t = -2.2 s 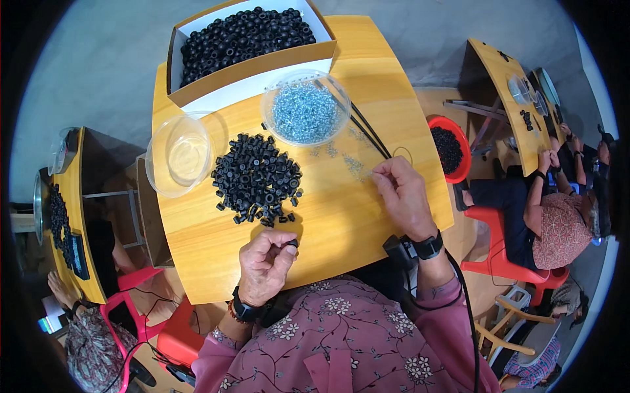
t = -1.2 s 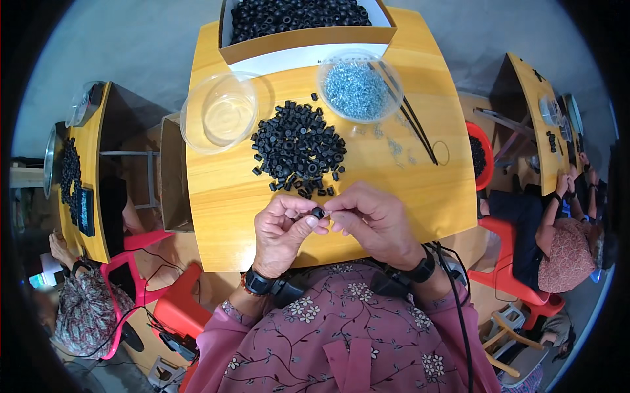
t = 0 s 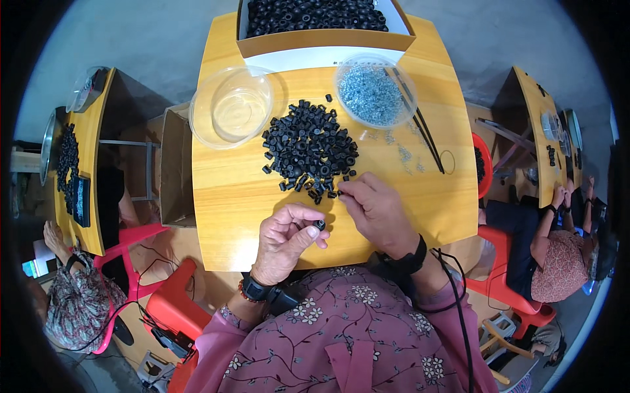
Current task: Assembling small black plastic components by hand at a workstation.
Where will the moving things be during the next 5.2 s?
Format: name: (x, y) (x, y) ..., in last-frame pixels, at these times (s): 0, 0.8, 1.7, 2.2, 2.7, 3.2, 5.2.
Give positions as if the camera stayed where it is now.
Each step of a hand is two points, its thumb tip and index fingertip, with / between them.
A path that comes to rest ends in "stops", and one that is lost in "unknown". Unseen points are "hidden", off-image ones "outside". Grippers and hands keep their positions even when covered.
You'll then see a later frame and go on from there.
black plastic barrel housing: (319, 225) (325, 217) (325, 220) (325, 218) (325, 221) (325, 213) hidden
small black plastic plunger: (340, 193) (335, 213) (329, 215) (329, 216) hidden hidden hidden
left hand: (317, 229)/(320, 215) (321, 222)/(321, 210) (325, 224)/(323, 213) (324, 222)/(324, 211) (320, 221)/(323, 216) (322, 212)/(326, 212) (167, 197)/(163, 190)
right hand: (347, 198)/(346, 188) (342, 216)/(336, 208) (339, 219)/(336, 213) (336, 221)/(332, 215) (336, 229)/(329, 218) (324, 231)/(333, 214) (330, 179)/(331, 163)

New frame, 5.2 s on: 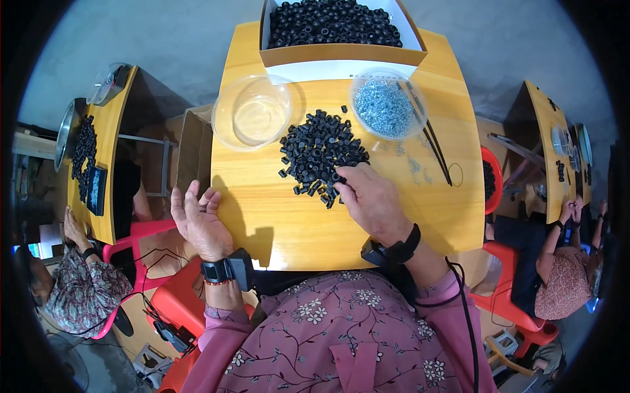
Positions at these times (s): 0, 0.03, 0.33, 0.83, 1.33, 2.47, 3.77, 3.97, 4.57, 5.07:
black plastic barrel housing: (341, 180) (340, 179) (346, 187) (353, 214) hidden (346, 230) (334, 218) (336, 221) (338, 218) (334, 228)
left hand: (184, 194)/(181, 187) (188, 193)/(182, 186) (252, 195)/(250, 184) (350, 215)/(347, 201) (349, 240)/(371, 210) (344, 229)/(345, 225) (324, 216)/(330, 210) (329, 220)/(332, 212) (330, 218)/(334, 211) (334, 234)/(334, 222)
right hand: (342, 186)/(343, 171) (341, 186)/(343, 172) (348, 198)/(349, 185) (356, 223)/(352, 213) (366, 242)/(351, 216) (431, 174)/(433, 167) (352, 213)/(346, 206) (346, 215)/(343, 209) (355, 224)/(345, 215) (356, 233)/(349, 223)

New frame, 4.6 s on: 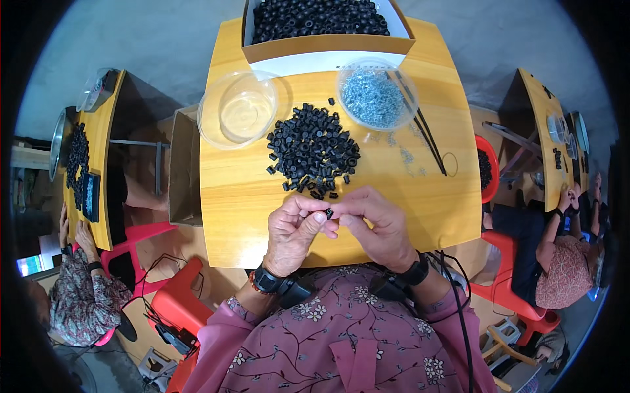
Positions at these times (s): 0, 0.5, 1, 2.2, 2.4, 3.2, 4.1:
black plastic barrel housing: (329, 213) (326, 223) (310, 211) (326, 213) (327, 214) (325, 217) (330, 221)
small black plastic plunger: hidden hidden (331, 197) (344, 203) (340, 204) (328, 210) (333, 216)
left hand: (321, 214)/(325, 206) (325, 229)/(326, 217) (311, 220)/(307, 207) (327, 222)/(323, 208) (328, 221)/(322, 205) (331, 226)/(319, 211) (329, 226)/(321, 219)
right hand: (346, 218)/(335, 210) (348, 227)/(340, 218) (339, 206)/(337, 199) (354, 204)/(345, 197) (347, 203)/(339, 197) (335, 208)/(332, 205) (337, 219)/(340, 212)

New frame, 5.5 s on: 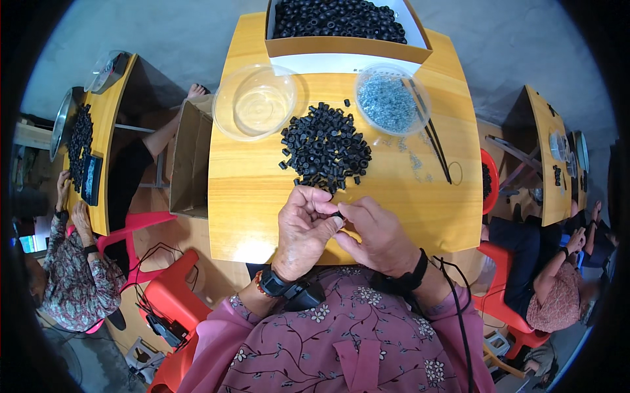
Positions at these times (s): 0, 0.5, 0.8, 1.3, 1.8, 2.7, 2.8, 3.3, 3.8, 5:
black plastic barrel housing: (337, 215) (342, 212) (343, 211) (343, 213) (344, 214) (328, 227) (325, 228) (168, 175) hidden hidden
black plastic barrel housing: hidden hidden hidden hidden hidden hidden hidden hidden (322, 173) (354, 234)
left hand: (340, 220)/(328, 198) (340, 216)/(327, 195) (342, 219)/(341, 212) (343, 217)/(344, 215) (343, 219)/(344, 216) (326, 224)/(321, 216) (319, 222)/(315, 216) (167, 181)/(162, 177) (283, 189)/(280, 173) (353, 239)/(353, 228)
right hand: (341, 234)/(342, 212) (341, 225)/(345, 208) (344, 222)/(349, 204) (342, 226)/(349, 208) (342, 228)/(349, 212) (326, 238)/(321, 217) (322, 239)/(318, 217) (318, 180)/(316, 168) (330, 180)/(330, 172) (423, 197)/(423, 190)

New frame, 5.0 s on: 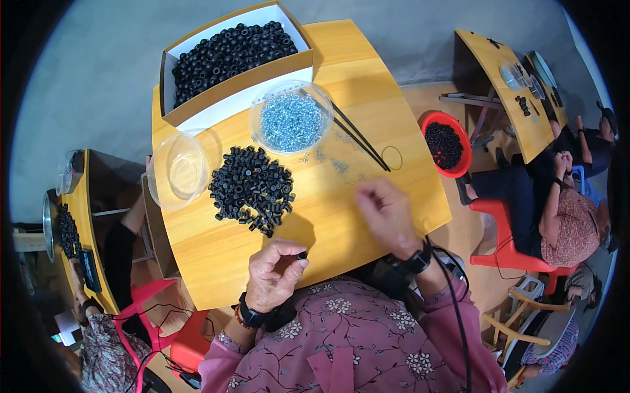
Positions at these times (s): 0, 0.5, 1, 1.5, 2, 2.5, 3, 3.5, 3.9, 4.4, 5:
black plastic barrel housing: (302, 255) (298, 249) (292, 242) (289, 243) (282, 239) (264, 248) stops
small black plastic plunger: hidden hidden hidden hidden hidden hidden (291, 229) (282, 237) (270, 237) (266, 240) (264, 242)
left hand: (304, 261)/(300, 251) (299, 254)/(298, 245) (294, 250)/(290, 236) (293, 248)/(287, 238) (283, 245)/(279, 236) (263, 252)/(259, 245) stops
right hand: (360, 197)/(359, 190) (353, 189)/(353, 184) (308, 240)/(304, 236) (306, 253)/(290, 241) (296, 249)/(285, 242) (302, 213)/(297, 201) (296, 232)/(290, 220) (287, 238)/(280, 229) (276, 240)/(271, 232) (272, 244)/(268, 239) (271, 245)/(265, 239)

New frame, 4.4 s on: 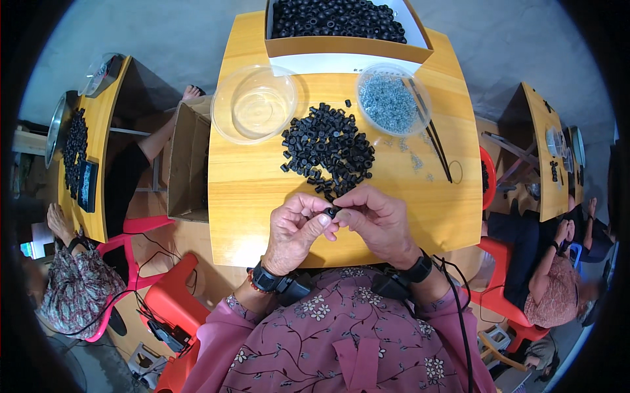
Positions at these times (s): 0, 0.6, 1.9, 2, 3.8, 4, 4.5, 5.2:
left hand: (327, 216)/(327, 209) (326, 215)/(324, 209) (328, 209)/(330, 205) (328, 210)/(330, 205) (334, 218)/(338, 218) stops
right hand: (342, 215)/(339, 208) (338, 215)/(335, 207) (334, 230)/(336, 205) (334, 229)/(336, 205) (340, 231)/(345, 213) (336, 229)/(342, 210) (335, 229)/(343, 217) (338, 232)/(352, 223)

